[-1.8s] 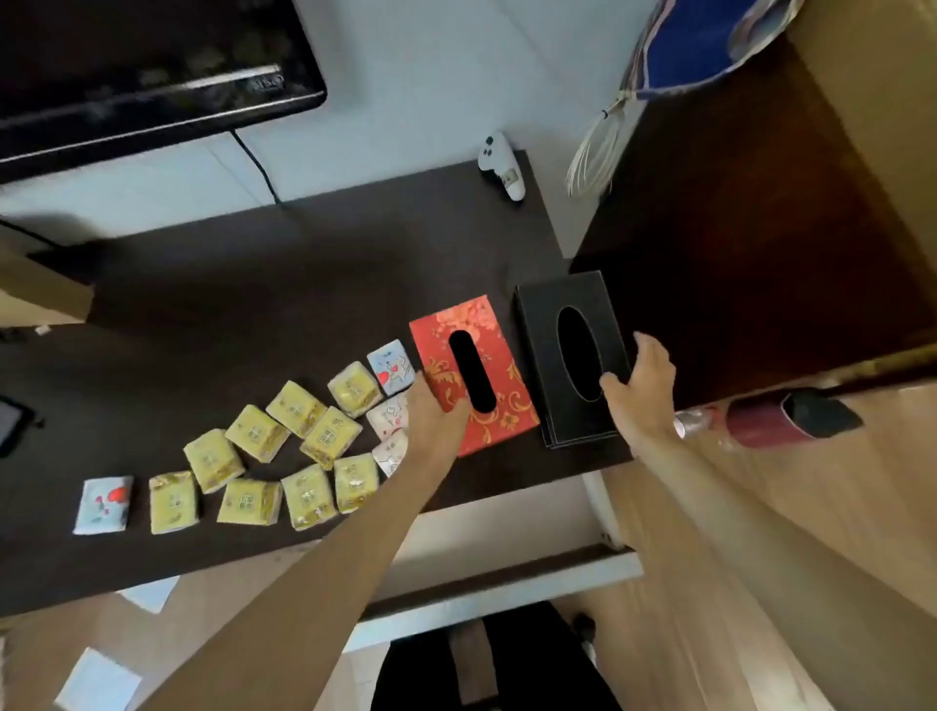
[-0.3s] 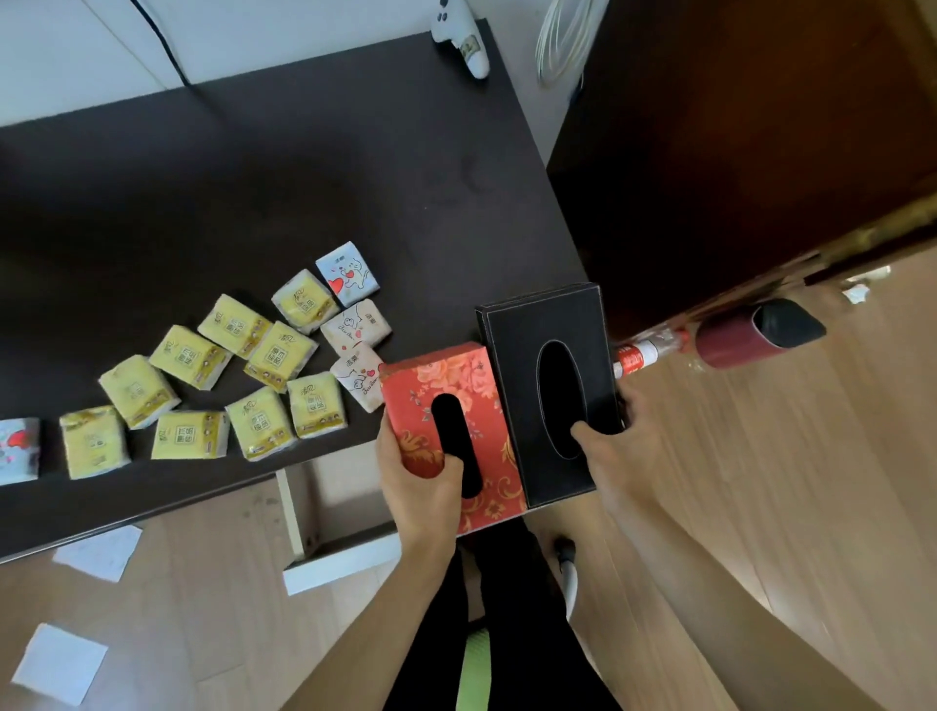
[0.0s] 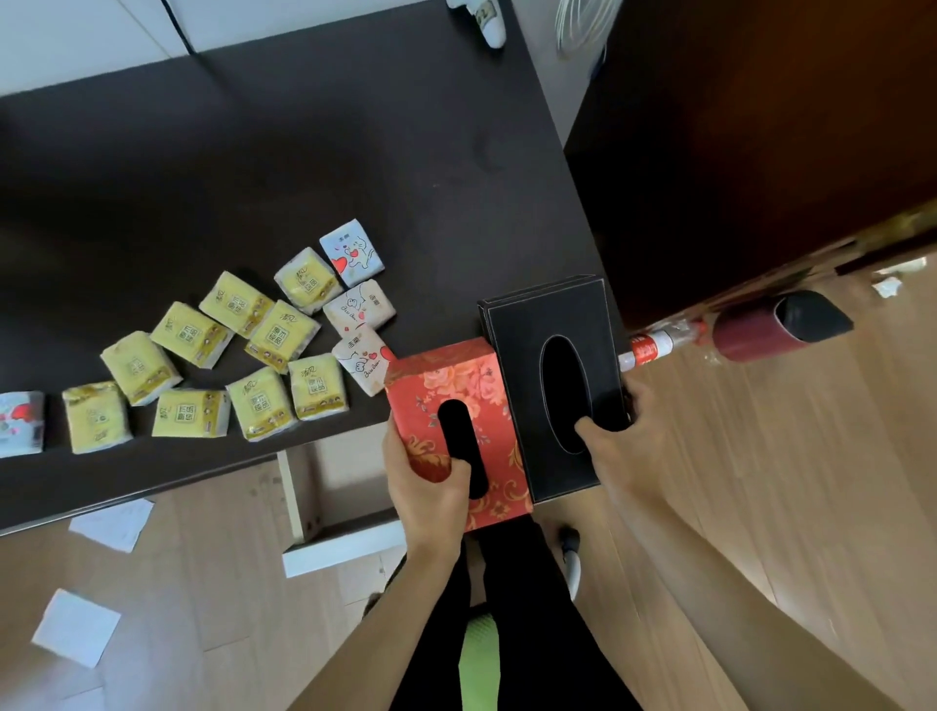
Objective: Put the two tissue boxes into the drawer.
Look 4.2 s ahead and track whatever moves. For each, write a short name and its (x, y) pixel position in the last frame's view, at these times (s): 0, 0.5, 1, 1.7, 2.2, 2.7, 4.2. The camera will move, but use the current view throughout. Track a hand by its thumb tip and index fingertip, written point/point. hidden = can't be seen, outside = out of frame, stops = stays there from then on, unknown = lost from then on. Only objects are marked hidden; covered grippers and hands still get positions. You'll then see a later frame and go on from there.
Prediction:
red floral tissue box: (460, 435) (469, 476) (468, 477) (476, 550) (487, 551) (489, 537) (500, 538)
black leather tissue box: (561, 390) (570, 432) (569, 430) (570, 479) (579, 504) (576, 498) (572, 485)
light wooden drawer: (359, 498) (359, 498) (359, 498) (442, 556) (458, 545) (469, 491) (469, 491)
left hand: (465, 451)/(408, 407) (474, 494)/(426, 450) (462, 470)/(404, 388) (463, 514)/(444, 463) (469, 512)/(460, 478) (471, 498)/(452, 487) (383, 472)/(390, 458)
right hand: (576, 425)/(603, 384) (586, 468)/(609, 423) (575, 410)/(609, 366) (576, 434)/(610, 371) (576, 462)/(602, 401) (568, 470)/(582, 413) (496, 430)/(475, 427)

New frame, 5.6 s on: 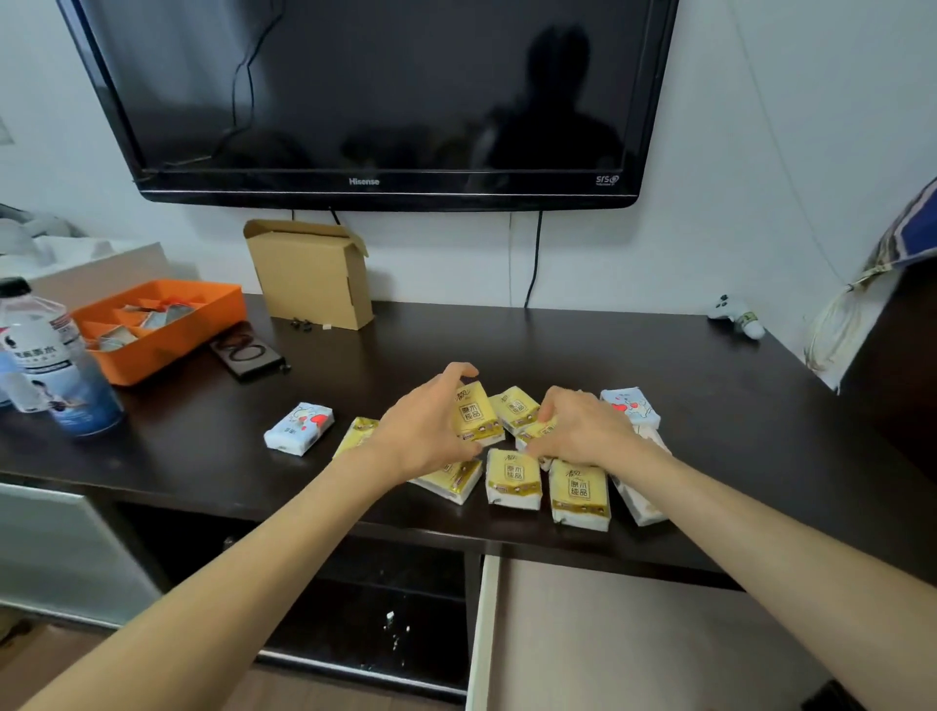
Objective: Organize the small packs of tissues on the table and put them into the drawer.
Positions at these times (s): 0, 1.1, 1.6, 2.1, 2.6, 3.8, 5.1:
yellow tissue pack: (474, 412) (560, 685) (568, 677) stops
yellow tissue pack: (536, 437) (633, 695) (622, 686) (621, 684) (630, 697) stops
yellow tissue pack: (451, 478) (451, 478) (451, 478) (451, 478) (451, 478) (448, 487) outside
yellow tissue pack: (514, 478) (514, 478) (514, 478) (514, 478) (514, 478) (525, 489) outside
left hand: (481, 451)/(476, 372) outside/(579, 617) outside/(561, 635) outside/(570, 630) (580, 680)/(577, 603) (456, 515)/(442, 458) outside
right hand: (528, 445)/(540, 416) outside/(614, 605) outside/(636, 678) outside/(631, 670) (612, 668)/(615, 617) (523, 532)/(521, 474) outside

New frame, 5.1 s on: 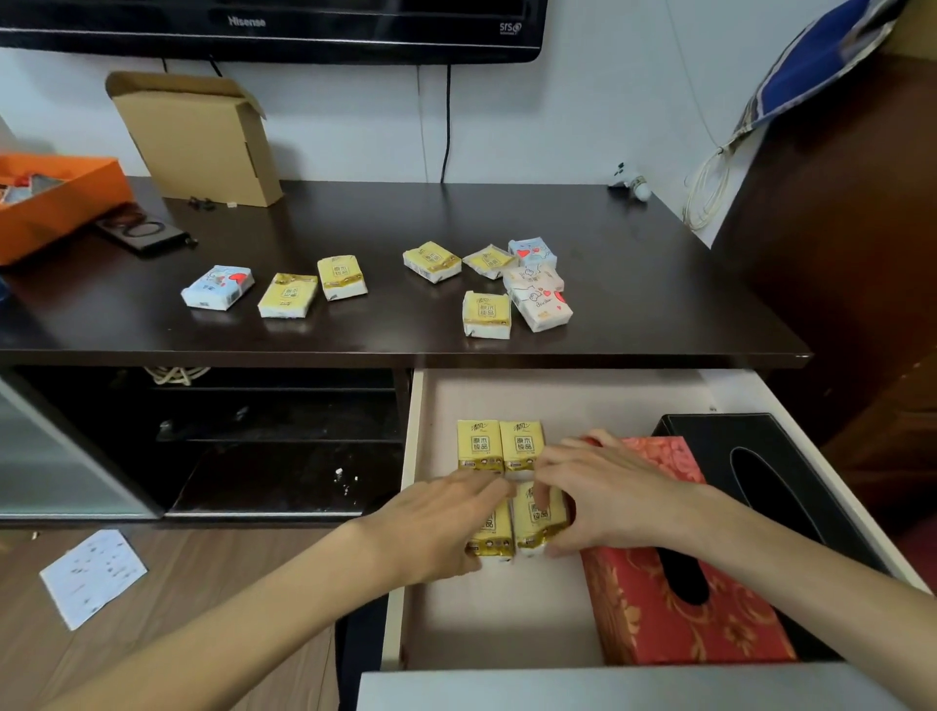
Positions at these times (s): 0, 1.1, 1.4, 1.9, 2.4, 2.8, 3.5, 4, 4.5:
yellow tissue pack: (490, 528) (484, 507) (484, 505) (484, 510) (484, 501) stops
yellow tissue pack: (341, 276) (341, 276) (341, 276) (341, 276) (341, 276) (348, 276) (423, 321) (492, 498) (502, 575)
yellow tissue pack: (486, 314) (486, 314) (486, 314) (486, 314) (486, 314) (485, 314) (474, 309) (555, 497) (555, 566)
left hand: (485, 552)/(513, 486) (487, 510)/(498, 453) (491, 508)/(500, 452) (499, 506)/(508, 452) (450, 376)/(451, 346) (362, 289)/(352, 256) (442, 339)/(426, 312) (512, 541)/(484, 486) (524, 619)/(490, 560)
right hand: (535, 552)/(543, 507) (530, 520)/(526, 459) (528, 516)/(521, 457) (521, 509)/(513, 447) (516, 351)/(516, 358) (486, 328)/(486, 307) (451, 333)/(461, 307) (537, 545)/(554, 506) (534, 608)/(551, 565)

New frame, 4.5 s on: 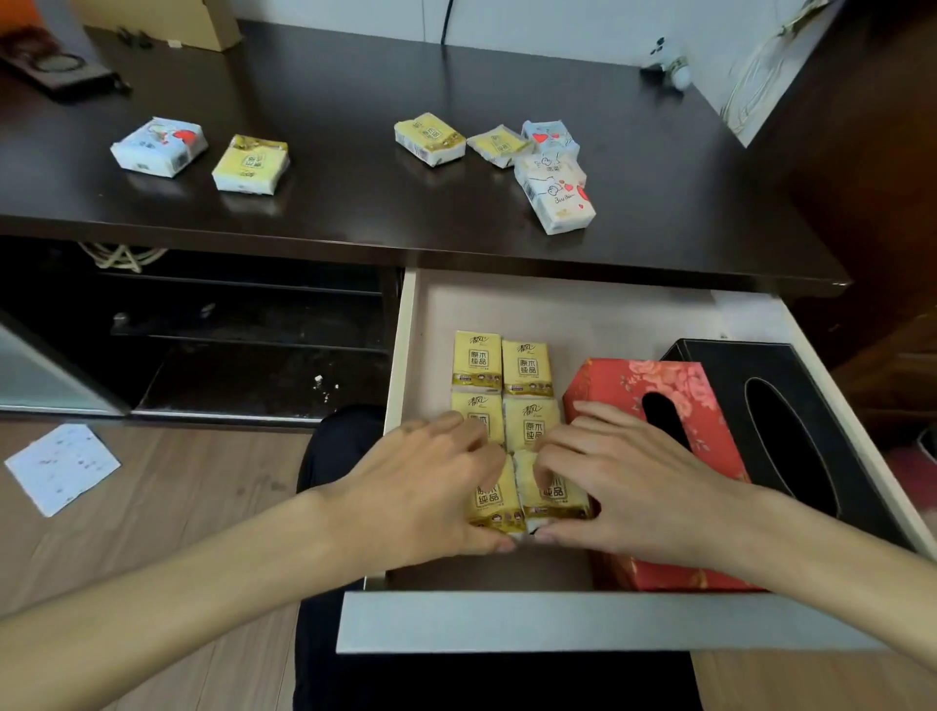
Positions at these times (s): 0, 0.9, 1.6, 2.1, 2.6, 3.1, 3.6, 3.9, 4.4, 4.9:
yellow tissue pack: (495, 494) (484, 510) (486, 509) (488, 501) stops
yellow tissue pack: (552, 488) (554, 529) (547, 513) (554, 501) stops
yellow tissue pack: (430, 138) (430, 138) (430, 138) (430, 138) (430, 138) (430, 138) (430, 138) (430, 138) (430, 140) (389, 175)
yellow tissue pack: (499, 145) (499, 145) (499, 145) (499, 145) (499, 145) (499, 145) (499, 145) (499, 145) (483, 137) (444, 181)
left hand: (519, 541)/(484, 480) (483, 471)/(489, 431) (491, 483)/(492, 428) (495, 476)/(498, 407) (489, 475)/(488, 374) (495, 471)/(496, 369) (487, 270)/(477, 264) (458, 144)/(451, 131) (435, 164)/(422, 140) (393, 207)/(385, 176)
right hand: (531, 531)/(548, 486) (523, 488)/(532, 477) (528, 507)/(530, 432) (506, 474)/(517, 399) (536, 482)/(523, 366) (529, 474)/(526, 374) (544, 252)/(553, 268) (534, 134)/(523, 149) (511, 146)/(509, 172) (444, 194)/(430, 176)

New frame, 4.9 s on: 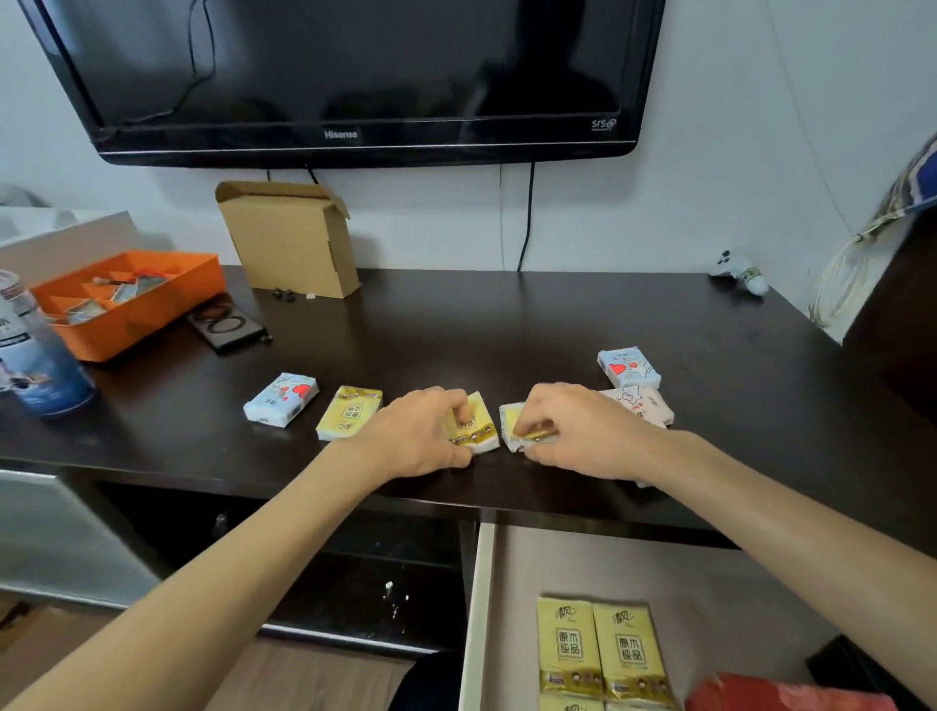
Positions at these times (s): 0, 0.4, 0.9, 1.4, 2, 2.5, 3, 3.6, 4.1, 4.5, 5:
yellow tissue pack: (470, 422) (466, 454) (488, 509) (570, 628) stops
yellow tissue pack: (523, 425) (530, 450) (563, 515) (644, 628) (631, 640) stops
yellow tissue pack: (350, 412) (350, 412) (350, 412) (350, 412) (350, 412) (350, 412) (350, 412) (410, 425) (486, 443) (495, 453) (514, 467)
blue cartoon tissue pack: (281, 399) (281, 399) (281, 399) (281, 399) (281, 399) (281, 399) (284, 397) (313, 421) (416, 447) (419, 453) (435, 467)
left hand: (473, 455)/(466, 426) (466, 490)/(460, 457) (490, 553)/(476, 516) (574, 676)/(591, 585) (575, 681)/(587, 583) (529, 576)/(535, 525) (276, 413)/(267, 364) (319, 451)/(317, 424) (426, 481)/(404, 430) (402, 489)/(423, 399) (441, 506)/(444, 427)
right hand: (523, 444)/(509, 420) (534, 479)/(517, 415) (559, 552)/(538, 460) (639, 670)/(618, 558) (628, 703)/(604, 586) (610, 559)/(604, 554) (365, 435)/(371, 385) (388, 447)/(402, 385) (448, 474)/(498, 409) (504, 489)/(491, 408) (527, 506)/(503, 440)

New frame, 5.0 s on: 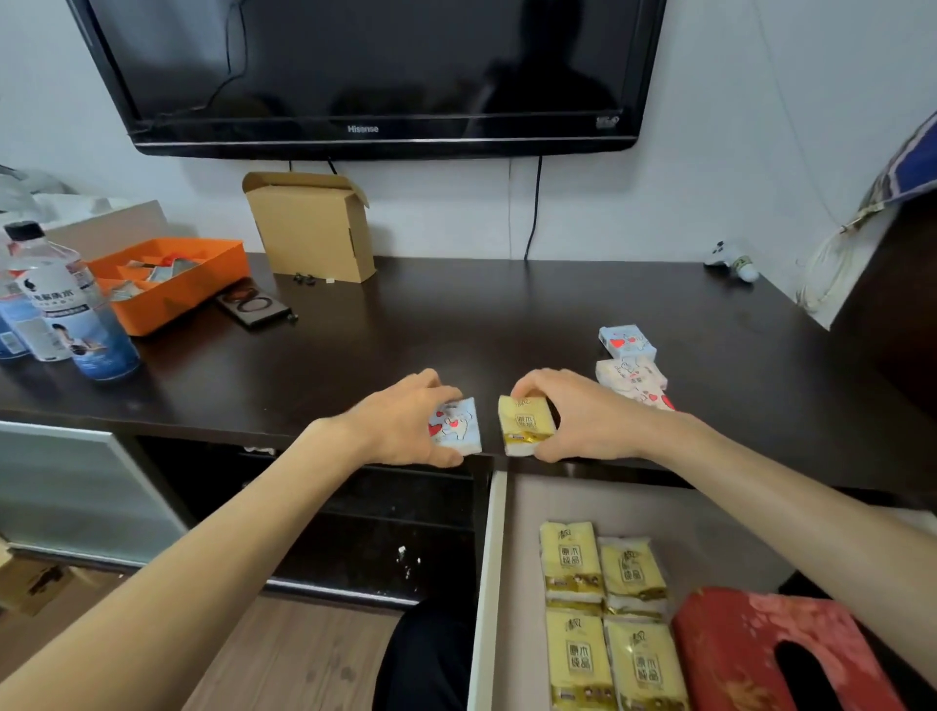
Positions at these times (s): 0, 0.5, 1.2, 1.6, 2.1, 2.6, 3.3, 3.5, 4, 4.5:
yellow tissue pack: (526, 422) (633, 546) (662, 665) stops
blue cartoon tissue pack: (454, 425) (536, 529) (596, 660) (597, 668) (589, 661) stops
pale pink cartoon tissue pack: (631, 375) (631, 375) (631, 375) (631, 375) (631, 375) (631, 375) (638, 374) (642, 377) (638, 407) (630, 443)
pale pink cartoon tissue pack: (654, 400) (654, 400) (654, 400) (654, 400) (654, 400) (654, 400) (718, 393) (733, 407) (714, 418) (702, 432)
left hand: (462, 455)/(462, 390) (554, 585)/(542, 499) outside/(592, 633) outside/(591, 636) (599, 685)/(596, 571) (624, 553)/(618, 494) (640, 378)/(622, 353) (656, 392)/(626, 375) (648, 435)/(643, 411) (639, 474)/(626, 442)
right hand: (538, 453)/(516, 398) (636, 595)/(621, 527) (657, 706)/(652, 661) (657, 697)/(655, 669) (639, 661)/(626, 608) (684, 478)/(675, 473) (713, 416)/(736, 384) (716, 423)/(743, 393) (711, 437)/(709, 400) (695, 457)/(700, 424)

